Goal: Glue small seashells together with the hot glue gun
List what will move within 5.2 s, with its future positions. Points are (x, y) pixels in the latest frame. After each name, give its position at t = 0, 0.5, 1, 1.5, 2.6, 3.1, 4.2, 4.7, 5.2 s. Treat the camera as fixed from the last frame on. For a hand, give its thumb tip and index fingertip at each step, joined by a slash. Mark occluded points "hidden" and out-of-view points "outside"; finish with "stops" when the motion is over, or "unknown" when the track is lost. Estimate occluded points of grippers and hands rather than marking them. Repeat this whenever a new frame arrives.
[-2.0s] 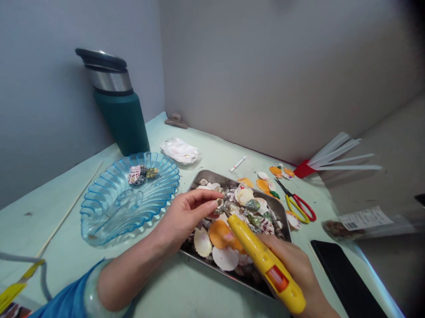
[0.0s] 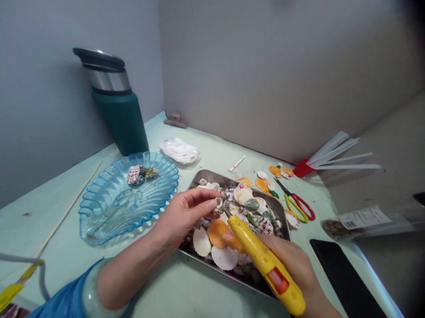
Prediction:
yellow hot glue gun: (262, 260) (265, 258) (266, 259) (265, 259) (269, 256) (269, 255) (270, 255) (271, 253) (273, 249)
right hand: (255, 261)/(249, 249) (261, 259)/(254, 246) (259, 260)/(253, 245) (258, 261)/(251, 247) (256, 257)/(252, 252) (257, 258)/(253, 253) (256, 259)/(253, 253) (255, 257)/(254, 252) (255, 252)/(256, 253)

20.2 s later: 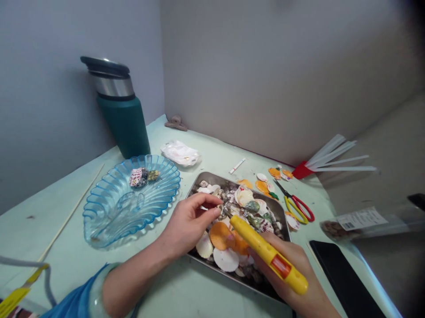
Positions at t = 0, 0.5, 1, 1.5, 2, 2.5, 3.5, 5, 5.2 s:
small round whitish seashell: (220, 208) (221, 209) (220, 208) (220, 206) (221, 206) (219, 206) (219, 205) (157, 170) (150, 166)
left hand: (222, 209)/(223, 207) (222, 210)/(222, 207) (223, 209)/(222, 206) (223, 207)/(222, 204) (224, 206)/(222, 204) (224, 204)/(221, 202) (220, 206)/(220, 202) (159, 165)/(155, 165) (149, 161)/(148, 161)
right hand: (254, 258)/(251, 255) (254, 258)/(253, 258) (254, 260)/(255, 261) (257, 259)/(253, 255) (254, 258)/(254, 258) (256, 261)/(250, 251) (258, 259)/(254, 251) (260, 259)/(258, 245) (260, 259)/(256, 245)

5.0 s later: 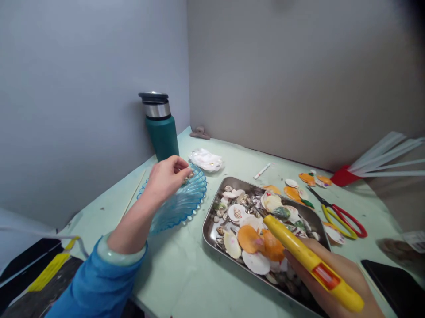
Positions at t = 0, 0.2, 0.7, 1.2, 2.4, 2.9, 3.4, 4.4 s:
yellow hot glue gun: (305, 259) (304, 257) (307, 251) (344, 234) (344, 236) (346, 239) (336, 239) (303, 249)
left hand: (192, 169)/(188, 170) (183, 167)/(181, 166) (205, 164)/(199, 171) (238, 207)/(243, 209) (253, 204)/(257, 201) (255, 201)/(256, 205) (256, 208)/(257, 206) (257, 198)/(251, 197)
right hand: (294, 265)/(291, 251) (294, 265)/(288, 249) (295, 257)/(292, 251) (316, 235)/(315, 227) (315, 235)/(315, 232) (316, 236)/(315, 233) (310, 237)/(308, 233) (301, 251)/(295, 241)

